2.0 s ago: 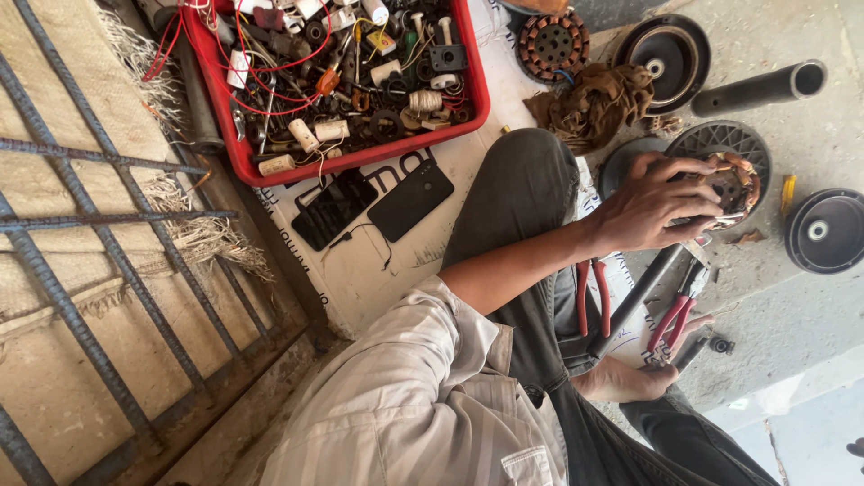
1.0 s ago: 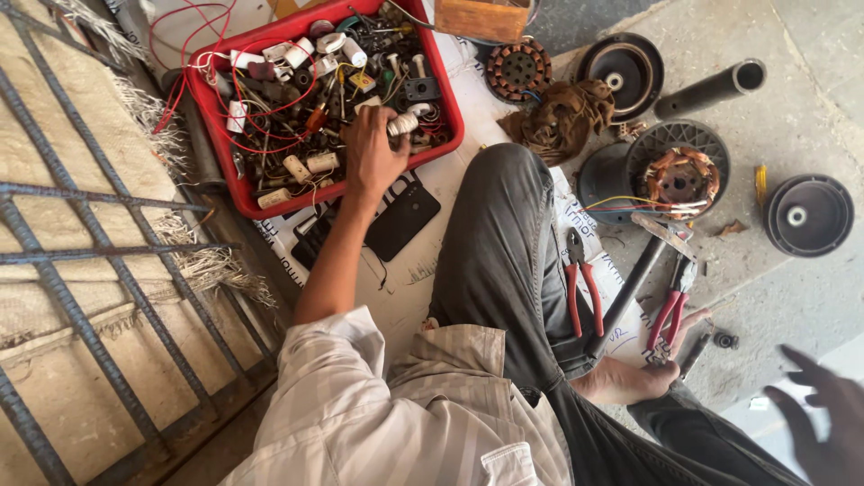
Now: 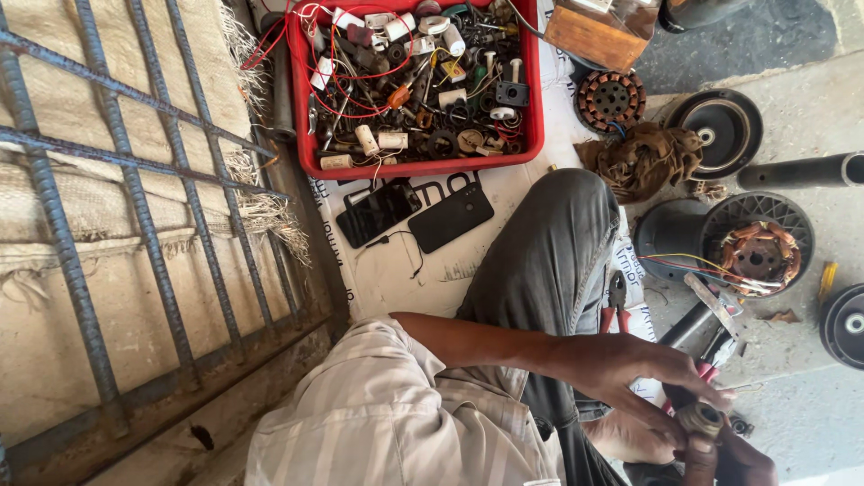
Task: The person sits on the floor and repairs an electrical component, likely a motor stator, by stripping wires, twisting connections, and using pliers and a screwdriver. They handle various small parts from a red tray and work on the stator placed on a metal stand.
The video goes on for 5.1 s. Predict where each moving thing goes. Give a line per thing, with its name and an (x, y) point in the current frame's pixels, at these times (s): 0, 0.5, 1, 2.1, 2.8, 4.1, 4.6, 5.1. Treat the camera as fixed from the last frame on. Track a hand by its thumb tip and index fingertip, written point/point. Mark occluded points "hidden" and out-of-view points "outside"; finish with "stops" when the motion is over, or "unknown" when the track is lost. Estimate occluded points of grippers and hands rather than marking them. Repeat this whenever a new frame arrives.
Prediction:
spool of cream thread: (702, 421) (689, 426) (687, 416) (676, 399) (679, 420) (672, 375) (639, 305) (621, 294)
left hand: (667, 439)/(731, 400) (663, 442)/(714, 413) (683, 428)/(722, 418) (671, 381)/(688, 392) (650, 455)/(690, 413) (657, 400)/(678, 354) (632, 313)/(654, 288) (611, 318)/(651, 292)
right hand: (699, 430)/(703, 403) (698, 437)/(705, 423) unknown

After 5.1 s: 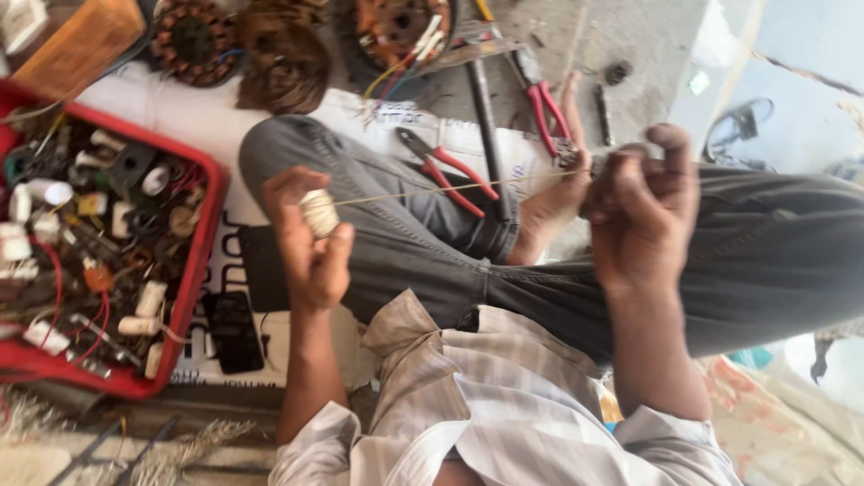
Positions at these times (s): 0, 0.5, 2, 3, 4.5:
spool of cream thread: (319, 212) (303, 206) (302, 219) (286, 207) (271, 212)
pliers with orange-red handles: (435, 159) (435, 159) (412, 158) (423, 146) (350, 266)
left hand: (347, 229)/(325, 180) (338, 218)/(281, 158) (334, 231)/(311, 182) (305, 201)/(268, 157) (293, 221)/(270, 187)
right hand: (622, 170)/(652, 144) (584, 173)/(606, 152) (404, 208)/(401, 172) (422, 188)/(430, 165) (369, 319)/(346, 279)

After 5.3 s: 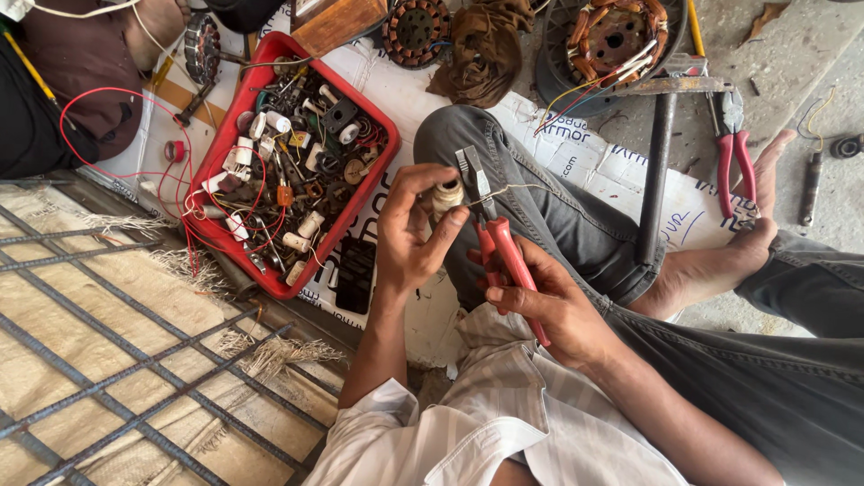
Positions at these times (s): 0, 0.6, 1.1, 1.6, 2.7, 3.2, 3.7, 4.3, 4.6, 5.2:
spool of cream thread: (447, 194) (464, 213) (462, 216) (427, 191) (407, 194) hidden hidden hidden hidden (326, 200)
pliers with orange-red handles: (494, 232) (493, 240) (503, 248) (621, 215) (546, 265) stops
left hand: (461, 212)/(448, 174) (462, 230)/(497, 198) (468, 222)/(474, 184) (438, 175)/(443, 155) (436, 196)/(428, 169) (318, 171)/(295, 161) (599, 268)/(609, 220) (638, 268)/(673, 248) (671, 308)/(710, 300) (647, 297)/(671, 278)
right hand: (494, 300)/(485, 255) (502, 307)/(486, 258) (522, 332)/(497, 267) (614, 327)/(617, 267) (628, 208)/(617, 211) unknown

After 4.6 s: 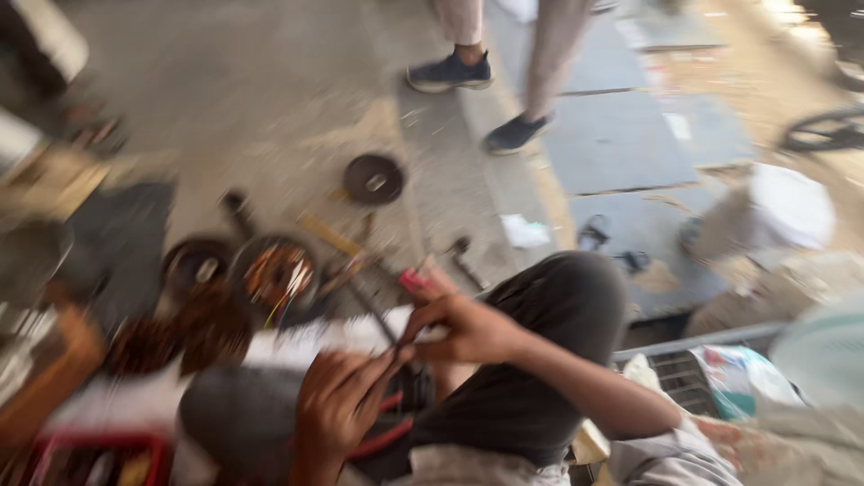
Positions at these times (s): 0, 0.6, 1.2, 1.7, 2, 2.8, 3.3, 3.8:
cut length of cream thread: hidden (392, 368) (366, 336) (346, 274) (346, 268) (335, 267) (339, 270) (342, 272)
left hand: (389, 368)/(387, 347) (384, 373)/(379, 353) (358, 338)/(342, 326) (324, 284)/(315, 260) (318, 276)/(315, 263) (317, 274)/(309, 270) unknown
right hand: (412, 357)/(407, 347) (394, 376)/(370, 311) (377, 336)/(381, 330) (364, 276)/(372, 273) (355, 269)/(360, 266) (343, 264)/(352, 265) (346, 265)/(353, 262) (351, 276)/(354, 276)

